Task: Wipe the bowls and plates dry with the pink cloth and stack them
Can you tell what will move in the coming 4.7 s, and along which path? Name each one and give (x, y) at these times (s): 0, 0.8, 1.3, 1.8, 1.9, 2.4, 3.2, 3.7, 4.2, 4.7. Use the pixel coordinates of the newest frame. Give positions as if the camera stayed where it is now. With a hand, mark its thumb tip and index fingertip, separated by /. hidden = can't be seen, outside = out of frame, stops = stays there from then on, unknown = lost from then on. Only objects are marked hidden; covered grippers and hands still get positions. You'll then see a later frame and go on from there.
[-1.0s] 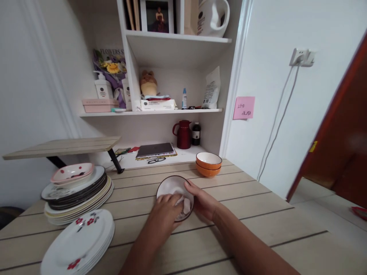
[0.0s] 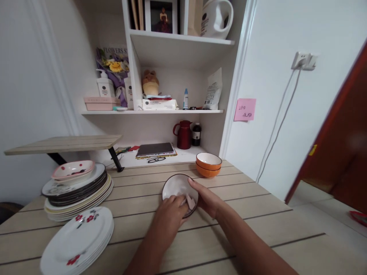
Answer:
red bowl with white inside: (180, 195) (175, 191) (174, 191) (167, 193) (172, 192) (169, 193) (174, 195) (168, 192) (176, 193) (169, 192)
pale pink cloth: (189, 201) hidden hidden (176, 199) (182, 200) (182, 197) (182, 192) hidden hidden hidden
left hand: (185, 219)/(192, 207) (186, 213)/(191, 200) (185, 208)/(188, 199) (181, 204)/(182, 193) (184, 212)/(186, 199) (182, 203)/(185, 192) (190, 214)/(190, 202) (178, 202)/(180, 188) (186, 213)/(189, 198) (181, 205)/(182, 190)
right hand: (189, 178)/(182, 183) (183, 182)/(180, 179) (180, 195)/(180, 176) (178, 190)/(175, 178) (183, 184)/(178, 177) (178, 196)/(178, 176) (185, 179)/(180, 193) (175, 194)/(175, 177) (187, 178)/(178, 186) unknown

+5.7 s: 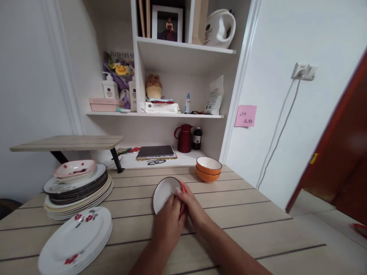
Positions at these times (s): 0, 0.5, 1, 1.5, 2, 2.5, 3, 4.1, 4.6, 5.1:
red bowl with white inside: (170, 196) (180, 198) (173, 195) (183, 199) (177, 199) (170, 197) (182, 200) (177, 200) (170, 197) (175, 198)
pale pink cloth: hidden (189, 201) (192, 203) (195, 204) (187, 203) (190, 202) (192, 200) (184, 196) (180, 192) (176, 189)
left hand: (183, 213)/(186, 196) (189, 221)/(194, 208) (187, 217)/(189, 198) (195, 228)/(199, 212) (190, 221)/(194, 208) (182, 206)/(183, 192) (195, 228)/(198, 208) (190, 221)/(192, 205) (182, 207)/(184, 196) (190, 221)/(187, 189)
right hand: (179, 190)/(176, 181) (190, 183)/(183, 183) (181, 187)/(178, 181) (193, 182)/(185, 184) (186, 192)/(186, 178) (179, 192)/(175, 182) (192, 179)/(183, 192) (187, 182)/(179, 194) (175, 198)/(177, 180) (181, 190)/(177, 189)

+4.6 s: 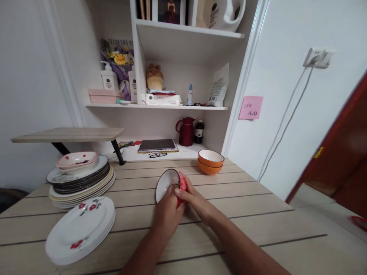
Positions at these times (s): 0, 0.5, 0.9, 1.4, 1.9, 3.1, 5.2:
red bowl with white inside: (171, 188) (176, 189) (178, 191) (172, 188) (183, 190) (189, 195) (192, 195)
pale pink cloth: (182, 184) (177, 181) (180, 182) (174, 180) hidden hidden (202, 200)
left hand: (184, 198)/(185, 187) (191, 211)/(188, 180) (190, 211)/(190, 185) (184, 200)/(184, 185) (189, 215)/(194, 205) (200, 224)/(200, 210) (197, 222)/(204, 211)
right hand: (176, 189)/(179, 172) (182, 181)/(178, 181) (184, 178)/(181, 188) (176, 189)/(178, 172) (195, 171)/(185, 183) (195, 171)/(188, 180) (195, 179)/(191, 176)

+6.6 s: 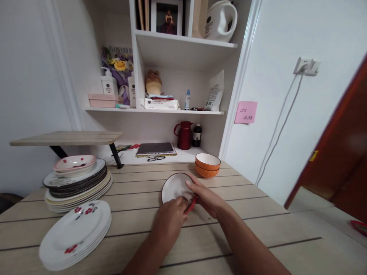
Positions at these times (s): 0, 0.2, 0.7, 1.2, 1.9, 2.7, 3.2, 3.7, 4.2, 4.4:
red bowl with white inside: (179, 192) (170, 190) (184, 197) (171, 192) (189, 199) (183, 197) (173, 190) (191, 201) (180, 193) (176, 192)
pale pink cloth: (188, 196) (189, 197) (195, 200) (196, 202) (198, 203) (194, 198) (196, 202) (199, 207) hidden hidden
left hand: (184, 216)/(190, 206) (178, 206)/(183, 193) (196, 224)/(198, 209) (181, 207)/(182, 197) (198, 230)/(199, 210) (196, 224)/(197, 208) (183, 209)/(184, 196) (198, 232)/(203, 217) (188, 214)/(191, 201) (184, 211)/(188, 198)
right hand: (187, 181)/(183, 175) (174, 193)/(177, 173) (190, 175)/(184, 178) (175, 192)/(176, 173) (193, 176)/(186, 177) (186, 179)/(181, 178) (178, 189)/(178, 173) (192, 181)/(186, 181) (188, 179)/(185, 169) (179, 190)/(180, 172)

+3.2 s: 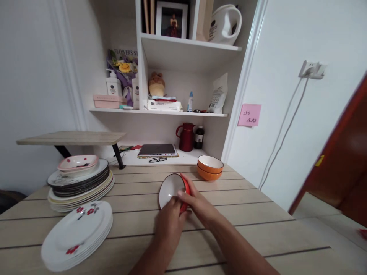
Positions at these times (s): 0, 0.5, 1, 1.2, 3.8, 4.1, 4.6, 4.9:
red bowl with white inside: (175, 192) (193, 203) (183, 195) (178, 194) (177, 188) (177, 188) (170, 193) (176, 201)
pale pink cloth: (199, 206) (202, 210) hidden hidden (179, 187) (178, 187) (170, 192) (174, 197)
left hand: (185, 212)/(187, 199) (200, 236)/(206, 220) (190, 217)/(193, 204) (186, 213)/(191, 201) (166, 189)/(161, 176) (174, 202)/(162, 174) (154, 190)/(163, 178) (155, 194)/(174, 190)
right hand: (181, 191)/(181, 175) (195, 183)/(188, 183) (191, 182)/(188, 171) (181, 192)/(182, 174) (185, 197)/(183, 184) (184, 198)/(183, 183) (176, 198)/(181, 184) (183, 196)/(179, 178)

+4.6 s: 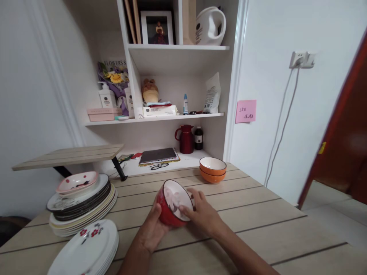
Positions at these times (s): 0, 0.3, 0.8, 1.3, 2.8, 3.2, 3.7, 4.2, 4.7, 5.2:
red bowl with white inside: (175, 203) (182, 212) (178, 212) (183, 215) (186, 207) (187, 206) (179, 202) (184, 207) (179, 206) (180, 206)
pale pink cloth: (175, 202) (178, 207) (180, 206) (186, 206) (204, 193) (196, 204) (186, 218) (201, 196) (182, 229) (194, 202)
left hand: (158, 203)/(165, 188) (159, 207)/(179, 200) (164, 204)/(183, 202) (164, 203)/(187, 205) (175, 213)/(169, 185) (186, 217)/(173, 185) (167, 198)/(186, 200) (183, 216)/(166, 186) (162, 197)/(184, 202) (178, 208)/(166, 185)
right hand: (181, 208)/(185, 191) (188, 205)/(181, 187) (180, 215)/(172, 202) (185, 204)/(177, 199) (191, 192)/(191, 190) (194, 188)/(190, 187) (174, 224)/(174, 215) (187, 196)/(185, 192) (174, 236)/(166, 221) (179, 206)/(179, 196)

